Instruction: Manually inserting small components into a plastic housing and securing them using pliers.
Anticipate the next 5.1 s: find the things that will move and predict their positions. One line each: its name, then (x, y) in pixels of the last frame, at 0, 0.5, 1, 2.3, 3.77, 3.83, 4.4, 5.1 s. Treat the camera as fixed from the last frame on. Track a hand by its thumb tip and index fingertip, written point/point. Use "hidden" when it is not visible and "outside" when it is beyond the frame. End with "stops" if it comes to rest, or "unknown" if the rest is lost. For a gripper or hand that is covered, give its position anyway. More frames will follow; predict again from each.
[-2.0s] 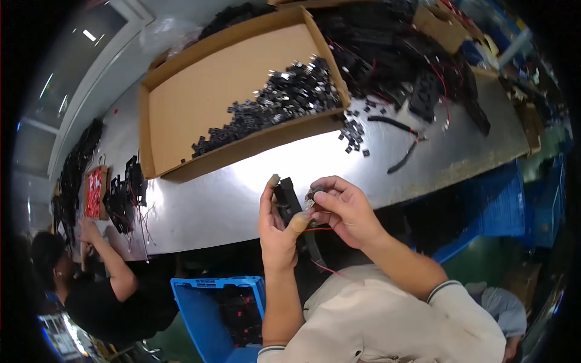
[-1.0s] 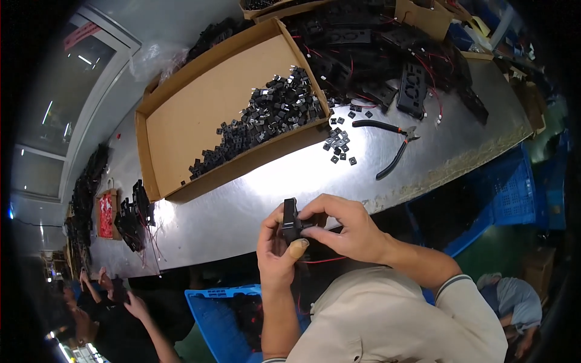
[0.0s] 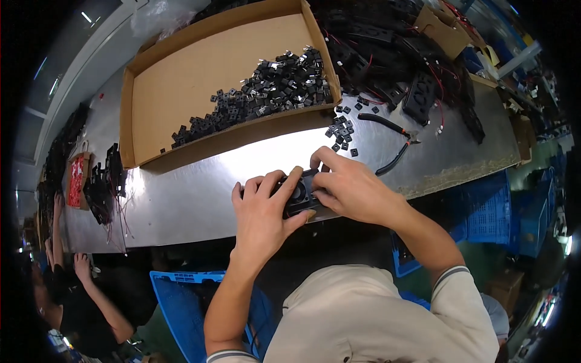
black-handled pliers: (398, 140) (398, 140) (398, 140) (398, 140) (357, 168) (354, 171) (340, 186) (342, 182)
right hand: (321, 193)/(320, 186) (321, 192)/(321, 186) (319, 192)/(319, 185) (324, 200)/(317, 190) (418, 124)/(336, 147) (416, 135)/(337, 160) (395, 182)/(322, 186) (392, 169)/(326, 155)

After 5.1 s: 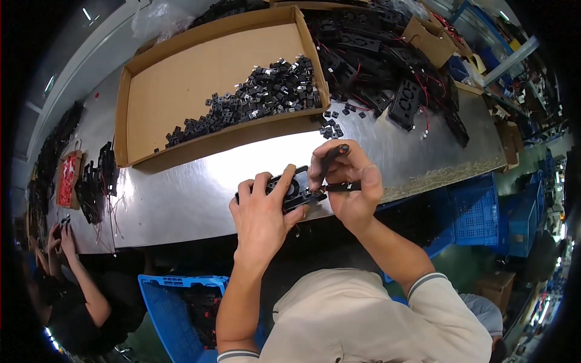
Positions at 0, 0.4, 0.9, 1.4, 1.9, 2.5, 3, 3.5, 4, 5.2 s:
right hand: (378, 163)/(316, 154) (375, 168)/(314, 156) (380, 170)/(314, 156) (377, 174)/(312, 155) (386, 171)/(316, 153) (384, 169)/(313, 152) (382, 169)/(312, 153) (384, 172)/(312, 154) (369, 181)/(309, 176) (375, 155)/(315, 138)

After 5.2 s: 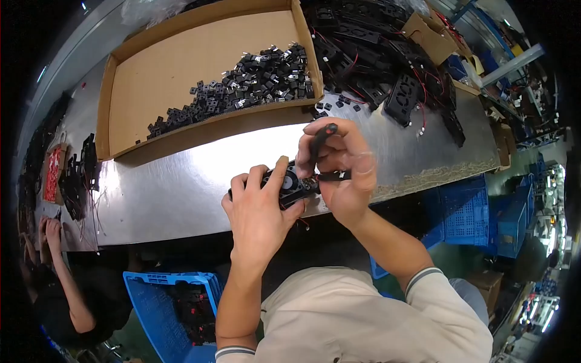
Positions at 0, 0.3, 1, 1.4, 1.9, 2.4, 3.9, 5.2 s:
black-handled pliers: (321, 165) (319, 166) (315, 165) (313, 164) (315, 162) (316, 167) (322, 167) (346, 183)
right hand: (376, 152)/(307, 130) (359, 152)/(304, 129) (351, 151)/(301, 126) (340, 149)/(303, 123) (350, 149)/(304, 123) (353, 156)/(296, 145) (366, 145)/(301, 127) (417, 201)/(337, 149)

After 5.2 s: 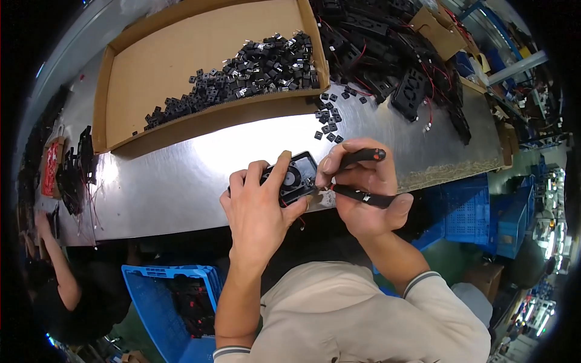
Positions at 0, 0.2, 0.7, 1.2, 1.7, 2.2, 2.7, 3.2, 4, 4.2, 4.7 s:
black plastic fan housing with red wires: (282, 181) (283, 181) (279, 181) (210, 202) (78, 153) hidden hidden hidden hidden hidden hidden
black-handled pliers: (352, 180) (350, 190) (329, 156) (388, 121) (398, 147) (407, 143) stops
black plastic fan housing with red wires: (409, 93) (409, 93) (409, 93) (409, 93) (409, 93) (409, 93) (411, 81) (350, 85) (276, 191) (282, 183) (280, 177)
left hand: (298, 202)/(286, 158) (298, 202)/(287, 158) (298, 201)/(288, 156) (227, 219)/(208, 175) (91, 156)/(85, 132) outside (405, 106)/(414, 68) (353, 133)/(343, 82) (294, 223)/(270, 185) (297, 217)/(273, 180) (313, 257)/(311, 227)
right hand: (426, 201)/(344, 143) (414, 225)/(334, 159) (381, 138)/(317, 124) (401, 154)/(390, 97) (379, 191)/(385, 142) (308, 180)/(263, 165) (329, 225)/(298, 223) (380, 186)/(374, 172) (346, 183)/(336, 153) (317, 189)/(304, 169) (318, 173)/(303, 161)

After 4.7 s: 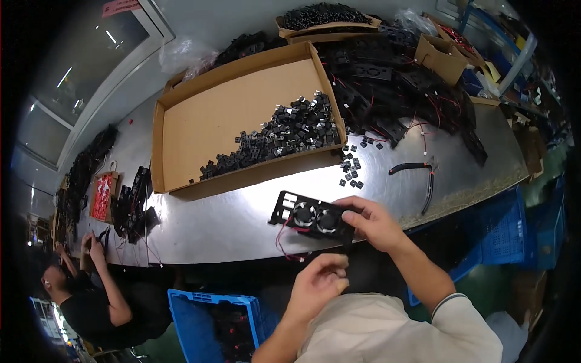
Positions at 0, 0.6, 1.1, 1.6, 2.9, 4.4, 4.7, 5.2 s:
black plastic fan housing with red wires: (313, 218) (311, 272) (336, 339) (293, 244) (319, 224) (317, 219) stops
small black and metal components: hidden hidden hidden (320, 171) (338, 226) hidden hidden hidden
left hand: (341, 283)/(339, 257) (318, 290)/(307, 235) (333, 351)/(371, 318) (306, 260)/(283, 208) (322, 240)/(314, 217) (327, 236)/(319, 200) stops
right hand: (344, 214)/(333, 204) (299, 209)/(291, 207) (271, 136)/(271, 135) (320, 173)/(314, 160) (340, 222)/(331, 213) (341, 219)/(341, 214) stops

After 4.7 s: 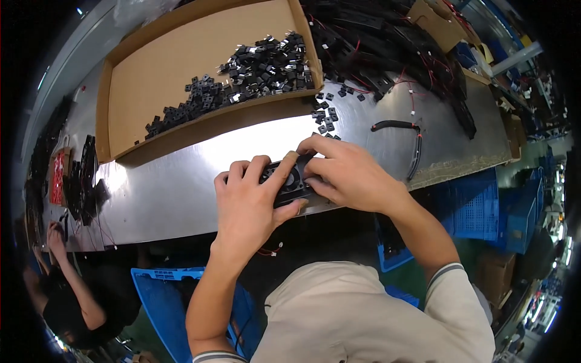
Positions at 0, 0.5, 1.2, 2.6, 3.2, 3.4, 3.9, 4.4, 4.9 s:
black-handled pliers: (408, 137) (408, 137) (408, 137) (408, 137) (408, 137) (408, 137) (409, 141) (400, 167) (340, 170)
black plastic fan housing with red wires: (281, 181) (282, 182) (282, 180) (281, 182) (294, 170) (299, 174) (287, 182) (282, 182) (279, 191)
left hand: (293, 201)/(292, 156) (291, 201)/(287, 157) (290, 204)/(288, 159) (297, 203)/(291, 157) (314, 195)/(300, 152) (311, 198)/(299, 154) (295, 205)/(290, 160) (286, 202)/(281, 157) (289, 201)/(283, 165)
right hand: (313, 179)/(315, 174) (313, 181)/(313, 174) (310, 186)/(313, 177) (316, 186)/(314, 174) (331, 176)/(330, 168) (330, 189)/(326, 175) (397, 194)/(395, 128) (386, 214)/(382, 171) (281, 204)/(276, 159)

